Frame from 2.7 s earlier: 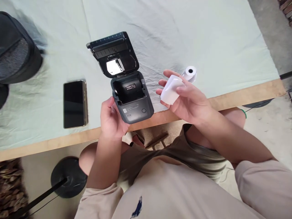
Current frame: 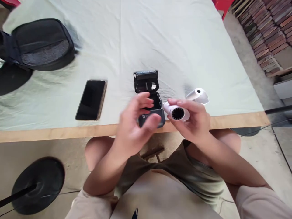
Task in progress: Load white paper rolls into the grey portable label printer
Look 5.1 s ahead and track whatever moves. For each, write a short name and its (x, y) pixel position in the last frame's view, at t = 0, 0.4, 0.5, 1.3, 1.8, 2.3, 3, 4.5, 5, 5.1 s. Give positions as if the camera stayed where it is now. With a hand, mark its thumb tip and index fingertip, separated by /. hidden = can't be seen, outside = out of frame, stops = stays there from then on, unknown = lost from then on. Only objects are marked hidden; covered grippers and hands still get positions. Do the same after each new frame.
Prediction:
grey portable label printer: (151, 109) (151, 109) (151, 109) (151, 109) (149, 113) (154, 107) (142, 99) (149, 101) (144, 101) (144, 102)
white paper roll with wide black core: (176, 112) (161, 110) (160, 110) (142, 90) (154, 101) (161, 98) (135, 95) (150, 110) (143, 96) (144, 96)
left hand: (158, 107)/(153, 99) (174, 131)/(161, 100) (172, 134)/(161, 101) (113, 88)/(125, 90) (141, 111)/(137, 116) (161, 106)/(152, 100) (139, 94)/(141, 92) (137, 94)/(139, 97) (127, 86)/(138, 95) (126, 85)/(138, 96)
right hand: (167, 119)/(173, 104) (170, 118)/(168, 120) (173, 117)/(171, 122) (142, 97)/(140, 91) (154, 105)/(153, 102) (156, 101)/(158, 97) (142, 105)/(139, 107) (154, 106)/(145, 85) (144, 86)/(150, 88) (149, 93)/(149, 91)

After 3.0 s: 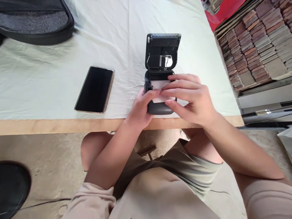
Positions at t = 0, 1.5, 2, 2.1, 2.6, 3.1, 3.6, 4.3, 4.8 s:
grey portable label printer: (161, 93) (163, 96) (162, 96) (162, 96) (162, 97) (162, 96) (165, 95) (164, 98) (163, 98)
white paper roll with wide black core: (161, 88) (163, 105) (163, 90) (163, 90) (169, 86) (185, 95) (183, 96) stops
white paper roll with narrow core: (204, 97) (204, 97) (204, 97) (204, 97) (204, 97) (204, 97) (197, 96) (171, 87) (165, 90)
left hand: (162, 88)/(160, 86) (149, 89)/(154, 91) (147, 78)/(155, 90) (147, 77)/(155, 90) (150, 82)/(156, 90) (152, 82)/(156, 88) (151, 82)/(155, 83) (155, 84)/(159, 92) (156, 84)/(158, 95)
right hand: (167, 98)/(162, 100) (170, 102)/(166, 80) (172, 80)/(175, 83) (168, 88)/(166, 87) (173, 92)/(165, 80) (177, 96)/(181, 88) (190, 98)/(199, 89) (175, 94)/(163, 80) (167, 89)/(163, 89)

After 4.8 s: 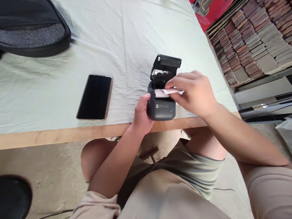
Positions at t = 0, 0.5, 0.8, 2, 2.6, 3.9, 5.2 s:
white paper roll with wide black core: (181, 97) (181, 97) (181, 97) (181, 97) hidden (182, 96) (188, 92)
white paper roll with narrow core: (163, 93) (163, 95) (164, 106) (162, 91) (165, 93) hidden hidden
left hand: (155, 88)/(157, 98) (165, 102)/(158, 95) (166, 104)/(157, 94) (148, 93)/(156, 93) (151, 93)/(156, 93) (149, 92)/(156, 94) (148, 92)/(154, 96)
right hand: (165, 92)/(161, 92) (171, 71)/(172, 56) (170, 77)/(165, 67) (178, 74)/(176, 73) (167, 97)/(159, 86) (181, 98)/(178, 93) (180, 101)/(190, 93)

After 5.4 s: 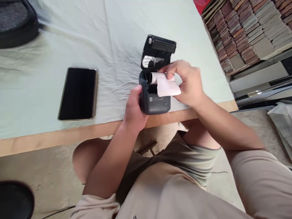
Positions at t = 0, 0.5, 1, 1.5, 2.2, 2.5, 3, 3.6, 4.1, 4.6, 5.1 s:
white paper roll with wide black core: (160, 78) (155, 84) (154, 87) (156, 99) (156, 92) (155, 86) (206, 65) (179, 90) (179, 96) stops
white paper roll with narrow core: hidden hidden (190, 91) (190, 91) (190, 91) (190, 91) (190, 91) (190, 91) (197, 85) (211, 86) (212, 81)
left hand: (143, 82)/(150, 84) (149, 84)/(149, 86) (159, 95)/(149, 87) (140, 82)/(145, 86) (142, 85)/(145, 84) (143, 85)/(145, 86) (141, 86)/(146, 86) (138, 86)/(147, 85) (139, 85)/(149, 83) (139, 85)/(148, 87) (139, 85)/(143, 88)
right hand: (162, 82)/(170, 83) (158, 89)/(157, 89) (167, 49)/(168, 33) (148, 87)/(138, 75) (165, 84)/(162, 73) (158, 85)/(152, 80) (190, 83)/(197, 44) (174, 96)/(172, 88) (191, 80)/(195, 78) (203, 87)/(208, 79) (211, 82)/(197, 75)

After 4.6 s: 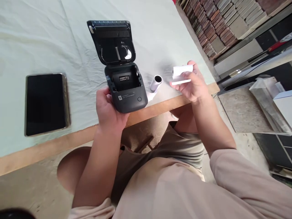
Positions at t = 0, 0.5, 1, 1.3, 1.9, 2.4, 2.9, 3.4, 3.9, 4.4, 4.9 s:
grey portable label printer: (126, 87) (125, 88) (127, 92) (123, 93) (127, 90) (126, 94) (130, 90) (131, 90) (131, 89) (132, 91) (130, 89)
white paper roll with narrow core: (182, 72) (179, 67) (112, 76) (113, 87) (124, 100) (123, 101) (130, 100) (133, 101) (126, 82) (128, 83) (175, 72)
left hand: (111, 84)/(119, 85) (111, 84)/(114, 87) (118, 82)/(117, 84) (112, 79)/(117, 86) (132, 95)/(121, 86) (115, 86)/(116, 88) (115, 86)/(119, 90) (110, 81)/(121, 85) (113, 83)/(120, 86) (114, 83)/(120, 88) (112, 85)/(118, 87)
right hand: (179, 75)/(184, 66) (184, 69)/(171, 64) (134, 83)/(103, 59) (127, 81)/(130, 84) (123, 21)/(124, 12) (103, 72)/(105, 74) (123, 80)/(113, 61) (129, 88)/(120, 70) (136, 56)/(134, 50) (136, 85)/(124, 77) (171, 75)/(178, 68)

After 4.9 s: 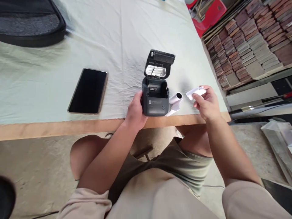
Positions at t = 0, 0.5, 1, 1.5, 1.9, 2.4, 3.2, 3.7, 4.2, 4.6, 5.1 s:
white paper roll with wide black core: (176, 99) (176, 99) (188, 97) (189, 93) (167, 85) (156, 94) (159, 105) (159, 108) (154, 108) (153, 107) (160, 93)
left hand: (142, 90)/(148, 93) (142, 88)/(150, 92) (141, 89)/(149, 92) (142, 89)/(147, 93) (148, 84)/(151, 91) (153, 89)/(150, 93) (160, 104)/(152, 94) (143, 82)/(148, 95) (143, 86)/(152, 92) (143, 89)/(149, 95) (153, 91)/(152, 97)
right hand: (190, 95)/(198, 91) (181, 94)/(187, 91) (185, 100)/(189, 92) (189, 92)/(193, 82) (164, 93)/(164, 77) (154, 102)/(152, 101) (160, 89)/(156, 75) (161, 91)/(156, 80) (164, 103)/(159, 79) (163, 103)/(158, 80) (181, 79)/(190, 90)

